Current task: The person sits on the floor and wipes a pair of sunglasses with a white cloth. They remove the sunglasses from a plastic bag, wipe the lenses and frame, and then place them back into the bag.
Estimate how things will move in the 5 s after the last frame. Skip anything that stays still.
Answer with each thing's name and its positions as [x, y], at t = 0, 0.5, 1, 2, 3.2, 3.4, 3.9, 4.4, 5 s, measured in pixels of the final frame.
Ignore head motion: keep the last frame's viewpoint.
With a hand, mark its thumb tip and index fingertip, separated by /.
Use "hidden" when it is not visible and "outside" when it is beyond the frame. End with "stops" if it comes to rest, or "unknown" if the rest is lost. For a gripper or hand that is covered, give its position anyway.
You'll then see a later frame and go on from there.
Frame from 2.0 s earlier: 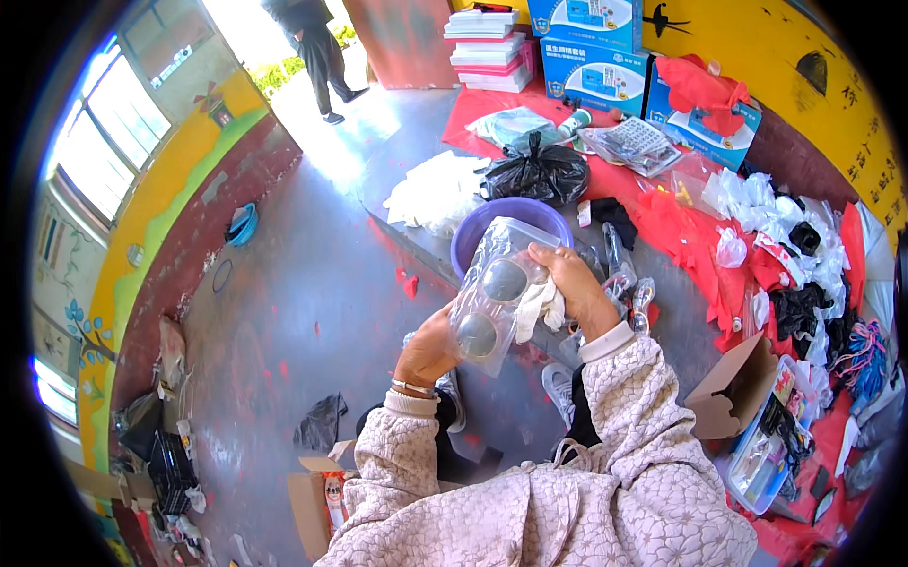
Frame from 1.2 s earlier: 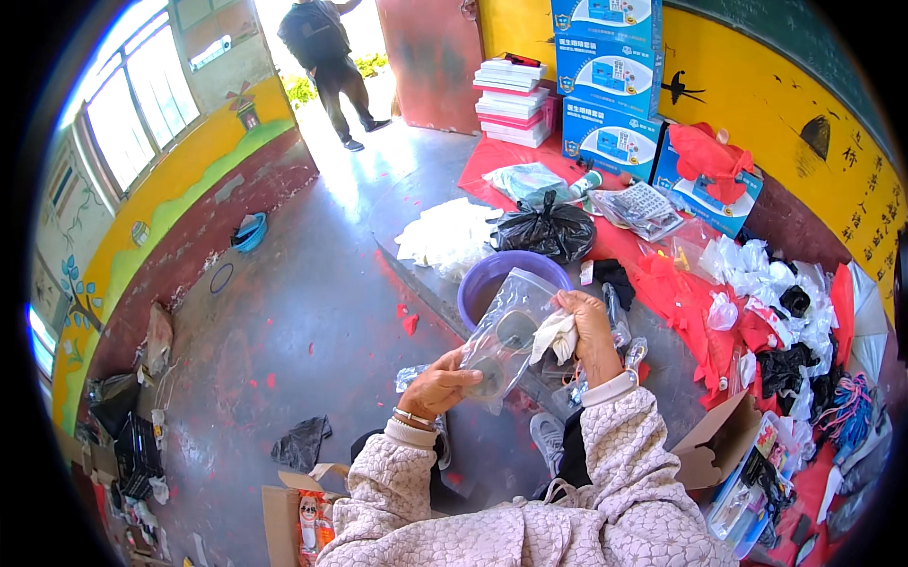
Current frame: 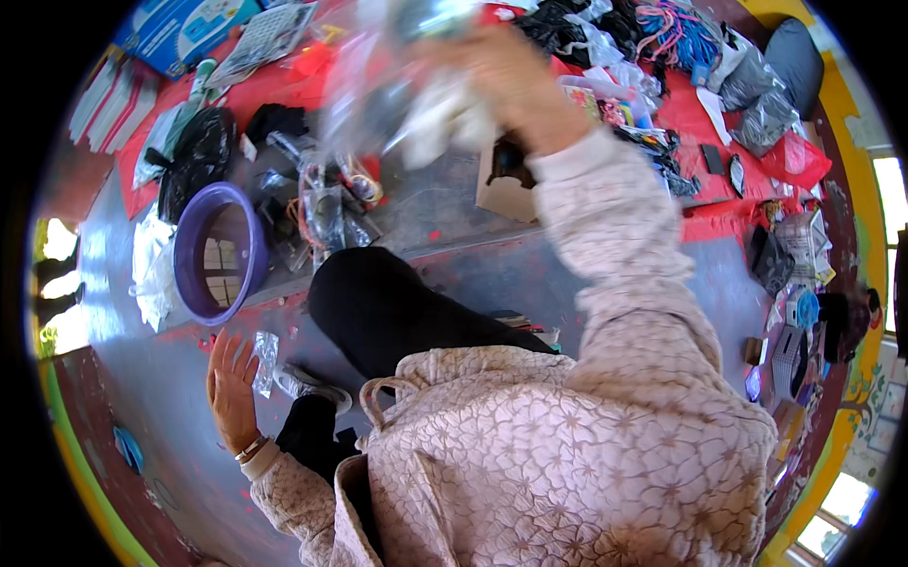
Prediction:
round sunglasses in clear plastic bag: [390, 71] [518, 100] [521, 110] [534, 121] hidden hidden hidden hidden hidden
white cloth: [447, 116] [550, 151] [548, 164] [546, 173] hidden hidden [386, 168] [356, 169] [316, 173]
dark blue-tinted sunglasses in clear plastic bag: [326, 220] [326, 220] [326, 220] [326, 220] [326, 220] [326, 220] [326, 220] [336, 218] [297, 148]
left hand: [215, 370]/[220, 331] [235, 323]/[246, 304] [241, 321]/[251, 306] [252, 319]/[264, 307] [262, 316]/[276, 306] [260, 314]/[275, 303] [223, 328]/[233, 311] [226, 334]/[238, 318] [215, 323]/[228, 303]
right hand: [417, 59]/[421, 69] [529, 112]/[544, 113] [521, 139]/[533, 140] [533, 152]/[537, 155] [511, 179]/[505, 171] [519, 154]/[515, 150] [365, 154]/[364, 148] [335, 237]/[329, 238] [301, 158]/[299, 144]

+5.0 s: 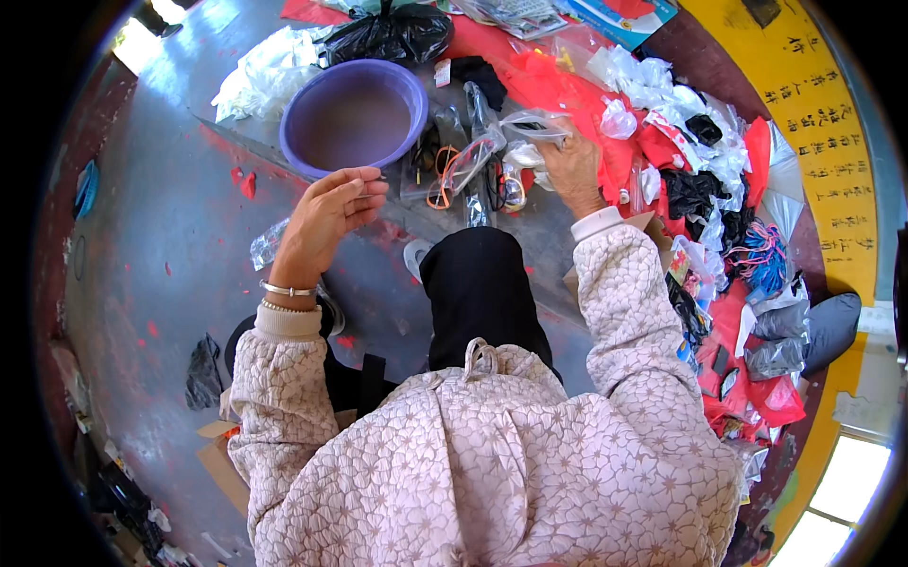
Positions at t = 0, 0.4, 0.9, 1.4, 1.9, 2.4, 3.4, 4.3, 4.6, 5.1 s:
white cloth: [531, 160] [509, 167] [475, 177] [494, 204] [456, 159] [451, 152] [468, 152] [457, 148] [410, 185] [440, 233]
dark blue-tinted sunglasses in clear plastic bag: [531, 129] [433, 156] [394, 172] [441, 210] [444, 236] [429, 203] [410, 176] [429, 226] [400, 172] [358, 151]
left hand: [355, 175]/[375, 172] [353, 133]/[424, 126] [382, 149]/[401, 127] [453, 204]/[459, 168] [465, 221]/[462, 166] [435, 190]/[438, 152] [374, 140]/[410, 133] [430, 175]/[444, 164] [380, 155]/[394, 139] [325, 134]/[329, 112]
right hand: [533, 140]/[538, 129] [444, 199]/[441, 179] [472, 124]/[467, 136] [475, 153]/[469, 159] [470, 140]/[472, 131] [454, 152]/[457, 147] [469, 146]/[472, 127] [466, 133]/[461, 118] [413, 202]/[406, 191] [431, 166]/[415, 189]

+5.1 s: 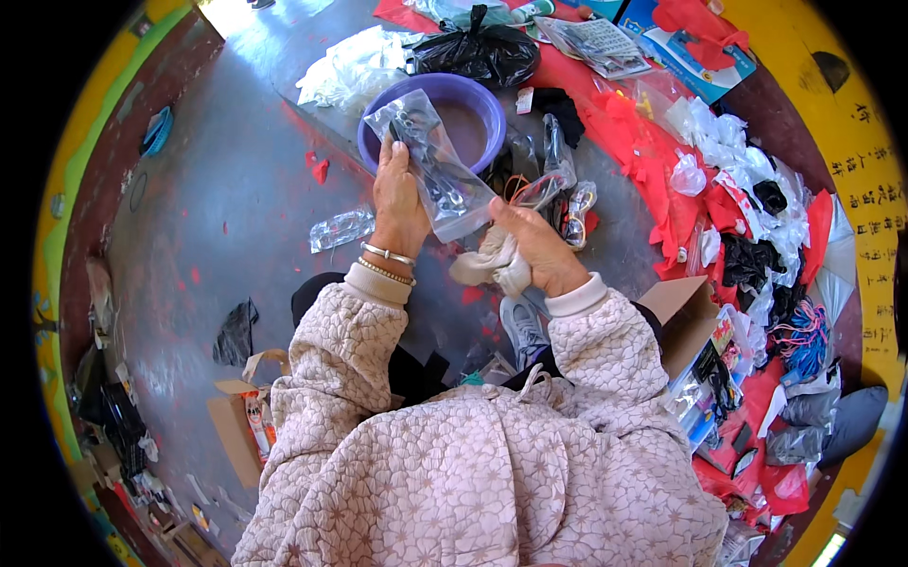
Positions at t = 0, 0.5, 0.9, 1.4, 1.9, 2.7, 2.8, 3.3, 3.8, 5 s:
white cloth: [494, 262] [537, 246] [549, 214] [509, 238] [515, 238] [527, 234] [545, 233] [532, 191] [533, 158] [517, 200]
dark blue-tinted sunglasses in clear plastic bag: [430, 166] [468, 182] [425, 164] [446, 164] [446, 167] [452, 176] [447, 178] [476, 196] [474, 197] [437, 183]
left hand: [401, 143]/[408, 121] [456, 167]/[471, 160] [426, 155]/[420, 145] [451, 164]/[438, 138] [448, 165]/[460, 152] [417, 148]/[451, 147] [415, 149]/[448, 150] [457, 164]/[487, 174] [446, 154]/[486, 159] [408, 148]/[448, 146]
right hand: [497, 196]/[478, 214] [508, 200]/[504, 208] [551, 167]/[539, 181] [494, 195]/[488, 203] [502, 190]/[495, 201] [518, 184]/[519, 201] [538, 176]/[536, 193] [540, 161]/[542, 154] [553, 179]/[545, 127] [535, 188]/[515, 171]

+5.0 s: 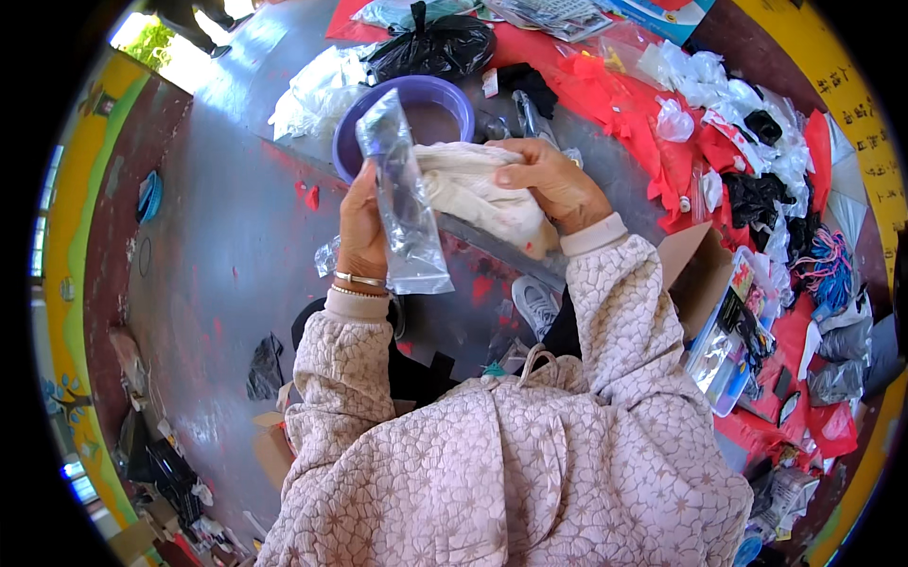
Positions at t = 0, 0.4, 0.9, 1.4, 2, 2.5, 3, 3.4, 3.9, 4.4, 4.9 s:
white cloth: [482, 191] [455, 173] [496, 155] [536, 159] [515, 185] [470, 242] [481, 151] [509, 185] [501, 218] [509, 218] [521, 178]
dark blue-tinted sunglasses in clear plastic bag: [402, 194] [440, 229] [455, 224] [458, 239] [476, 129] [417, 173] [439, 202] [454, 214] [401, 190] [465, 207] [462, 205]
left hand: [366, 169]/[404, 156] [419, 170]/[453, 172] [451, 192]/[472, 191] [467, 238]/[487, 215] [375, 164]/[431, 157] [395, 169]/[417, 161] [422, 177]/[439, 171] [439, 183]/[466, 178] [381, 169]/[413, 156] [433, 180]/[451, 175] [451, 204]/[478, 186]
right hand: [495, 176]/[475, 163] [435, 194]/[455, 186] [487, 146]/[491, 145] [525, 125]/[531, 124] [525, 129]/[519, 127] [468, 179]/[461, 182] [477, 168]/[478, 161] [515, 127]/[516, 131] [490, 173]/[488, 173] [475, 159]/[477, 149] [536, 113]/[531, 120]

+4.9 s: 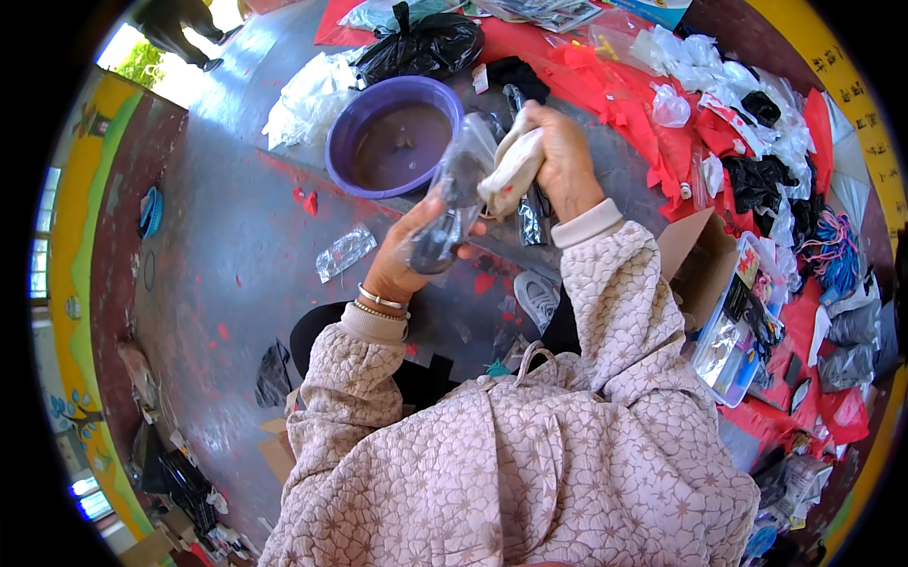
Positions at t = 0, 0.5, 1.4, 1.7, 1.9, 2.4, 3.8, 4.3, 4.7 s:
white cloth: [512, 167] [417, 190] [506, 168] [491, 221] [502, 208] [522, 187] [527, 152] [495, 246] [400, 204]
dark blue-tinted sunglasses in clear plastic bag: [451, 198] [435, 157] [436, 199] [433, 194] [448, 187] [472, 169] [431, 211] [390, 205] [367, 188]
left hand: [440, 198]/[468, 178] [404, 208]/[430, 190] [408, 196]/[447, 174] [403, 189]/[445, 166] [397, 184]/[456, 173] [421, 193]/[449, 172] [430, 203]/[453, 205] [368, 184]/[390, 177] [364, 183]/[394, 178]
right hand: [523, 100]/[520, 108] [400, 240]/[395, 224] [500, 117]/[503, 123] [470, 136]/[459, 151] [479, 138]/[475, 133] [517, 113]/[515, 115] [520, 109]/[518, 119] [483, 200]/[459, 195] [419, 249]/[388, 230]

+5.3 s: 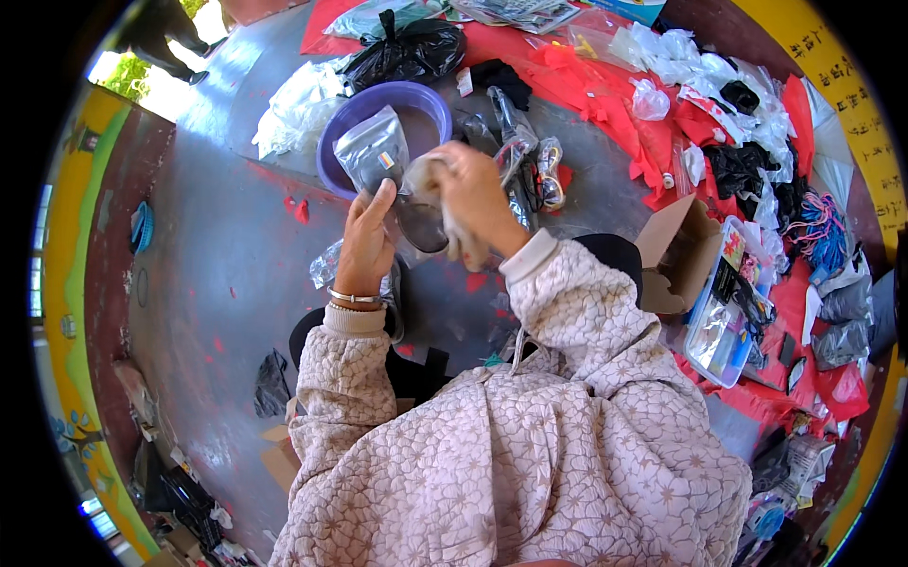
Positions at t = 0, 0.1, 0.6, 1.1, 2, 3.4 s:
white cloth: [443, 206] [476, 197] [456, 235] [438, 202] [409, 148] [375, 159]
dark blue-tinted sunglasses in clear plastic bag: [394, 184] [396, 187] [406, 190] [444, 133] [693, 245] hidden
left hand: [382, 179]/[400, 176] [380, 179]/[400, 172] [382, 191]/[400, 180] [413, 128]/[418, 131] [350, 138]/[359, 117] [310, 160]/[331, 136]
right hand: [438, 168]/[438, 163] [472, 149]/[472, 148] [413, 151]/[396, 180] [462, 129]/[465, 132] [701, 232]/[701, 241] [678, 235]/[681, 241]

